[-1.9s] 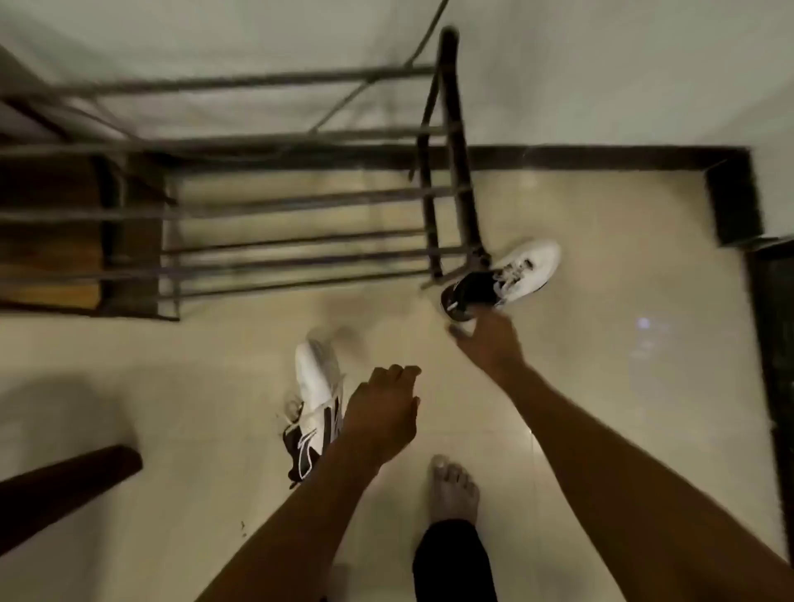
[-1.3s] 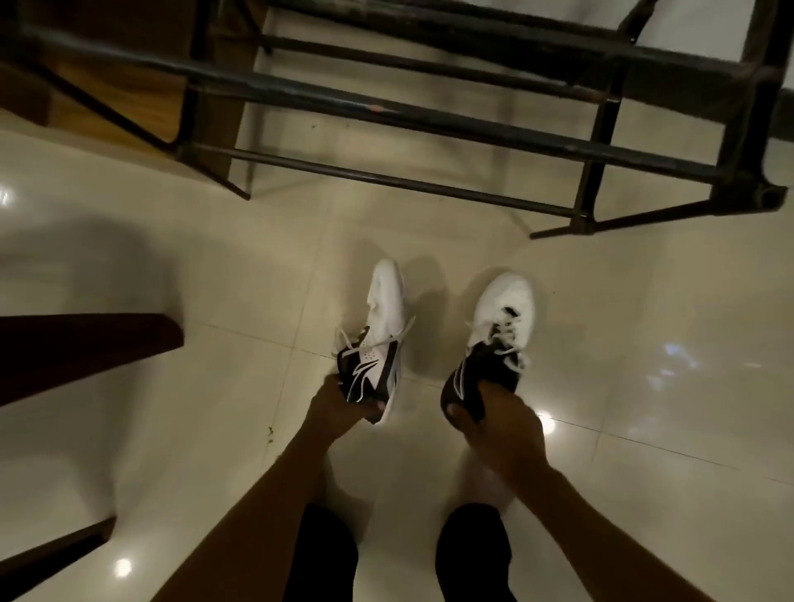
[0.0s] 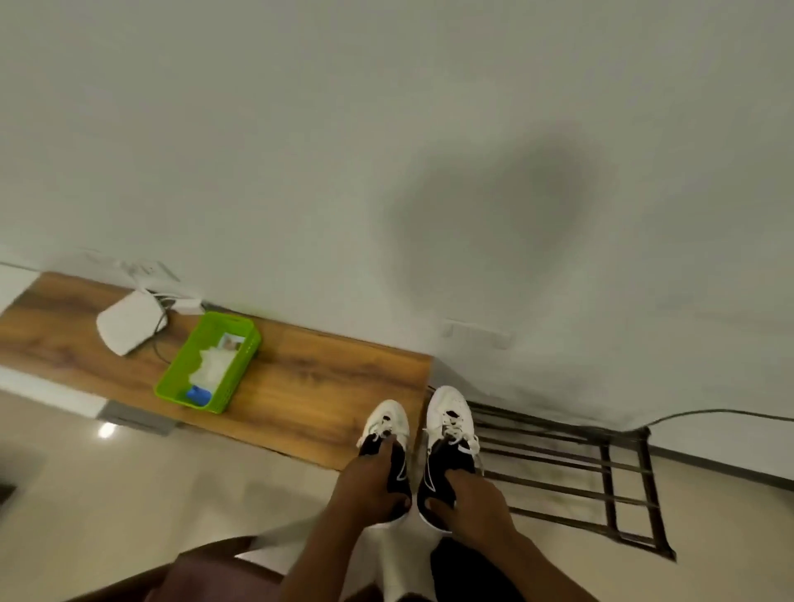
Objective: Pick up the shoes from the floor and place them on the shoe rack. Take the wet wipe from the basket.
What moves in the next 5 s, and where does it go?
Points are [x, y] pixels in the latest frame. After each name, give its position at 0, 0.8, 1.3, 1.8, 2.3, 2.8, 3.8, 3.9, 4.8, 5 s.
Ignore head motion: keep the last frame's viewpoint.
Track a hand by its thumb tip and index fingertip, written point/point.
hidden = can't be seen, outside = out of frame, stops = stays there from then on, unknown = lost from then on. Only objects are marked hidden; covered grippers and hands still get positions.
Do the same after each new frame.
black and white sneaker: [385, 457] [278, 373] [291, 394] [280, 398] [285, 393] stops
black and white sneaker: [448, 451] [332, 386] [335, 393] [321, 397] stops
white wet wipe: [212, 367] [212, 367] [212, 367] [212, 367] [211, 364] [216, 366] [210, 363] [209, 367] [316, 388] [309, 399]
left hand: [407, 496]/[393, 430] [282, 409]/[292, 377] [284, 436]/[294, 418] [261, 432]/[268, 410] [195, 374]/[193, 364] [191, 378]/[194, 347] [186, 362]/[191, 362] [185, 364]/[189, 366] [282, 385]/[301, 396] [279, 406]/[278, 418]
right hand: [425, 498]/[443, 489] [300, 416]/[314, 415] [298, 435]/[306, 433] [277, 427]/[291, 417] [204, 361]/[206, 361] [213, 365]/[216, 354] [198, 353]/[201, 358] [202, 356]/[198, 362] [308, 394]/[307, 390] [305, 406]/[301, 399]

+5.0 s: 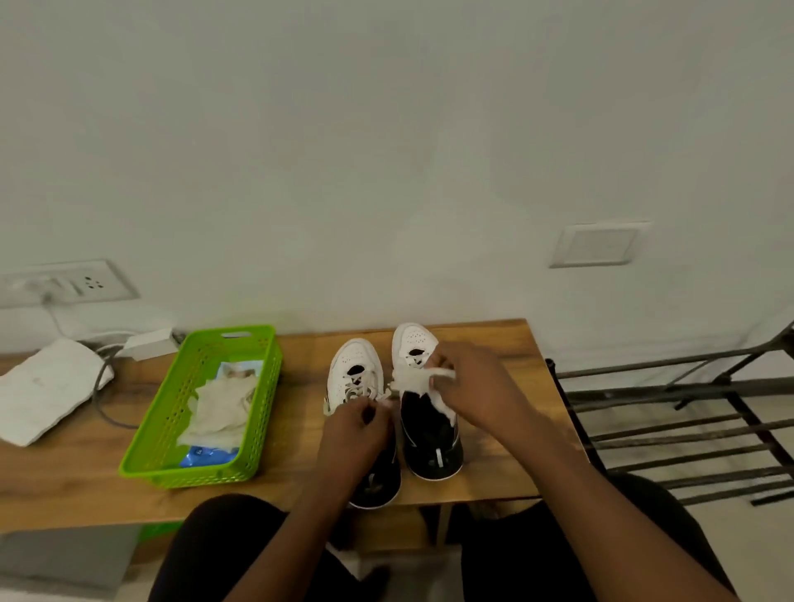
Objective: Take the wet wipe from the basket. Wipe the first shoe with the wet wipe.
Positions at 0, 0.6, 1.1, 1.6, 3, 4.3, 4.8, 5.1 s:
black and white sneaker: [426, 403] [423, 381] [424, 381] [462, 382] stops
white wet wipe: [422, 381] [429, 455] [399, 451] [409, 430] [364, 377] [377, 355] [375, 382] [369, 376]
left hand: [386, 397]/[388, 421] [390, 426]/[385, 435] [370, 416]/[360, 436] [283, 372]/[312, 390] [333, 381]/[351, 388] [338, 362]/[363, 398] [375, 410]/[378, 396] [369, 416]/[366, 402]
right hand: [438, 375]/[427, 368] [426, 441]/[425, 434] [401, 442]/[395, 437] [414, 428]/[415, 418] [383, 387]/[366, 374] [370, 351]/[372, 341] [369, 380]/[364, 377] [375, 382]/[366, 376]

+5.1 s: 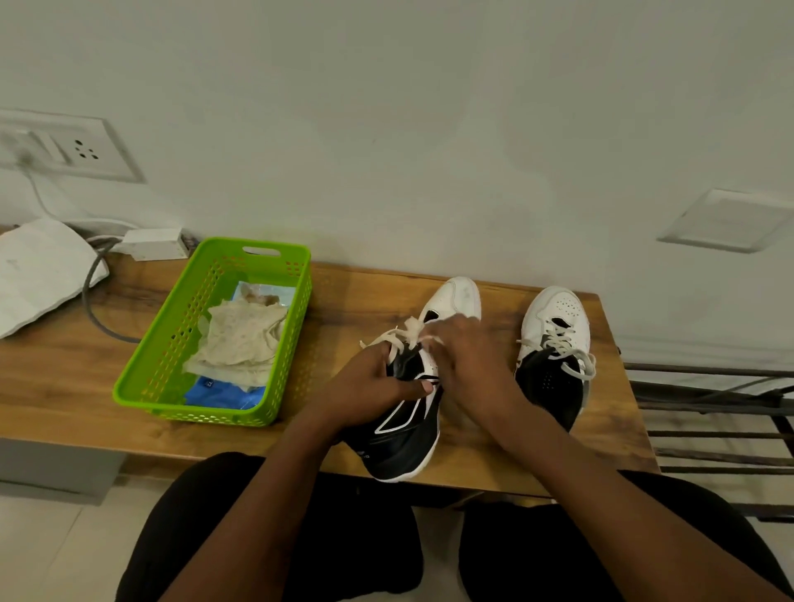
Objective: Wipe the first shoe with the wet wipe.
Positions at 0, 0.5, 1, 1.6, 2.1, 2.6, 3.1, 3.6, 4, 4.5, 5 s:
black and white sneaker: [413, 379] [409, 378] [399, 372] [403, 371] [397, 374] [419, 387] [414, 366] [421, 341] [421, 378] [440, 390] [442, 383]
white wet wipe: [419, 333] [451, 316] [435, 346] [443, 333] [410, 335] [429, 323] [388, 386] [381, 380] [446, 318] [448, 319] [454, 345]
left hand: [429, 386]/[429, 370] [420, 383]/[416, 360] [378, 327]/[374, 362] [382, 327]/[378, 362] [383, 327]/[386, 347] [401, 324]/[424, 351] [391, 326]/[405, 349] [398, 310]/[416, 332] [424, 341]/[416, 370] [453, 391]/[441, 366] [453, 390]/[439, 366]
right hand: [435, 343]/[423, 333] [471, 330]/[462, 305] [431, 348]/[430, 327] [445, 330]/[441, 317] [427, 350]/[417, 330] [443, 332]/[433, 316] [399, 386]/[382, 373] [396, 376]/[382, 362] [446, 316]/[446, 303] [463, 321]/[459, 308] [450, 346]/[445, 331]

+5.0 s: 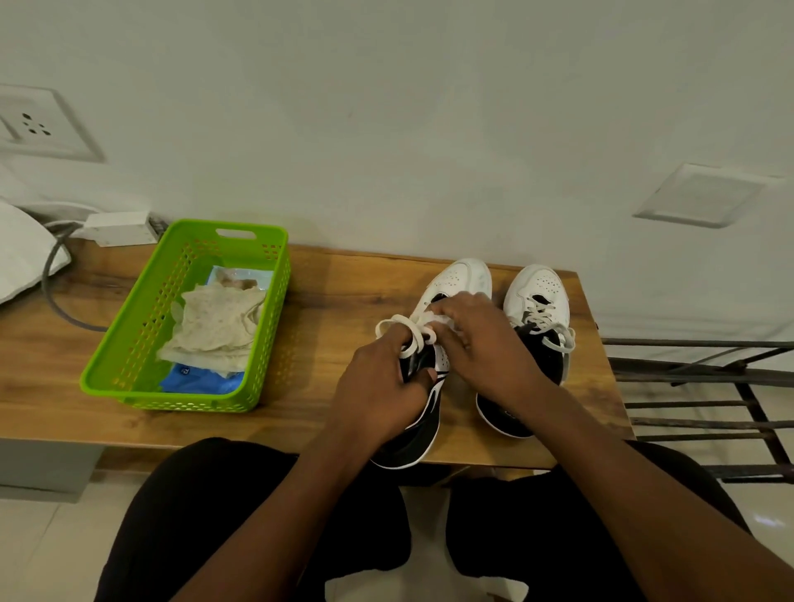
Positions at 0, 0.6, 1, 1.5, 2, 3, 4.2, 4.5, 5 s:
black and white sneaker: [426, 360] [402, 350] [398, 350] [388, 347] [397, 337] [386, 309] [439, 263] [454, 295] [431, 306]
white wet wipe: [437, 321] [386, 351] [373, 366] [401, 341] [419, 322] [362, 348] [404, 287] [474, 211] [456, 203]
left hand: [437, 366]/[423, 343] [371, 290]/[412, 330] [380, 292]/[413, 333] [385, 330]/[368, 374] [402, 318]/[408, 318] [374, 269]/[413, 288] [392, 218]/[448, 243] [443, 218]/[470, 249] [407, 209]/[437, 236]
right hand: [433, 323]/[428, 308] [390, 354]/[381, 344] [389, 366]/[375, 351] [410, 341]/[405, 331] [423, 321]/[419, 309] [383, 339]/[365, 327] [425, 279]/[417, 259] [482, 189]/[476, 174] [480, 191]/[467, 163]

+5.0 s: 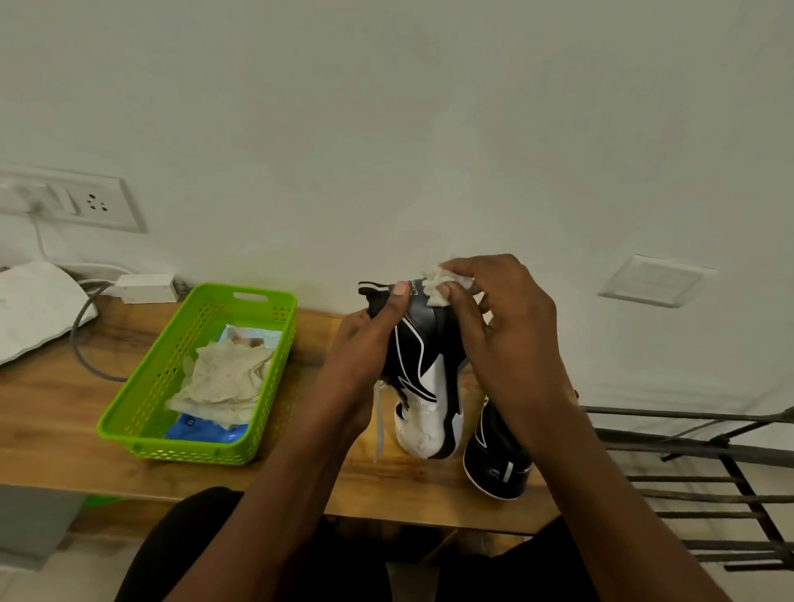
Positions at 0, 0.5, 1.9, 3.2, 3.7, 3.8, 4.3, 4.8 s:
black and white sneaker: [422, 366] [415, 358] [388, 350] [404, 363] [419, 369] [406, 361] [384, 370] [378, 375]
white wet wipe: [443, 284] [435, 316] [425, 318] [429, 297] [419, 256] [452, 234] [427, 375] [411, 379]
left hand: [404, 287]/[428, 308] [390, 278]/[415, 300] [403, 303]/[391, 293] [437, 365]/[421, 326] [448, 390]/[432, 346] [441, 359]/[415, 325] [352, 298]/[346, 327] [370, 309]/[361, 319]
right hand: [461, 277]/[451, 256] [449, 329]/[442, 320] [431, 320]/[427, 305] [444, 300]/[436, 282] [419, 241]/[415, 239] [455, 218]/[449, 208] [439, 381]/[426, 369] [430, 385]/[423, 378]

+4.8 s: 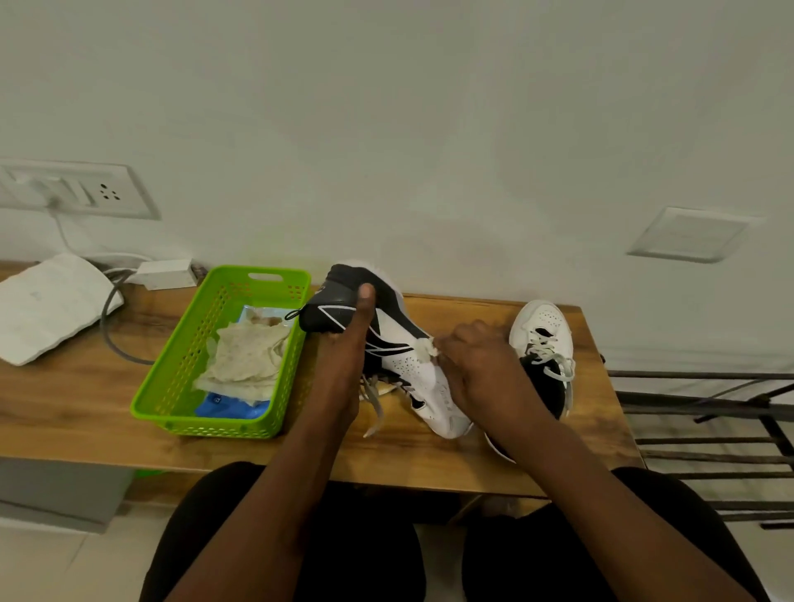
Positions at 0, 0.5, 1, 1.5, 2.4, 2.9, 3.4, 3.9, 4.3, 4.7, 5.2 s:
black and white sneaker: [391, 348] [388, 349] [393, 344] [391, 331] [380, 324] [402, 326] [396, 325] [389, 321] [395, 319] [397, 315] [406, 313]
white wet wipe: [426, 350] [400, 330] [435, 342] [420, 351] [409, 287] [422, 305] [444, 288] [470, 275] [473, 276] [425, 304] [454, 280]
left hand: [377, 280]/[371, 292] [377, 289]/[378, 297] [392, 291]/[403, 316] [357, 298]/[383, 312] [418, 329]/[440, 335] [403, 316]/[417, 312] [406, 311]/[408, 310] [371, 305]/[380, 306] [373, 308]/[401, 305] [350, 308]/[392, 304] [352, 311]/[394, 311]
right hand: [444, 355]/[437, 349] [418, 334]/[405, 321] [450, 332]/[440, 323] [446, 366]/[431, 341] [411, 291]/[404, 279] [433, 309]/[425, 299] [451, 294]/[445, 281] [471, 285]/[468, 276] [491, 288]/[486, 274] [441, 310]/[438, 292] [481, 283]/[479, 267]

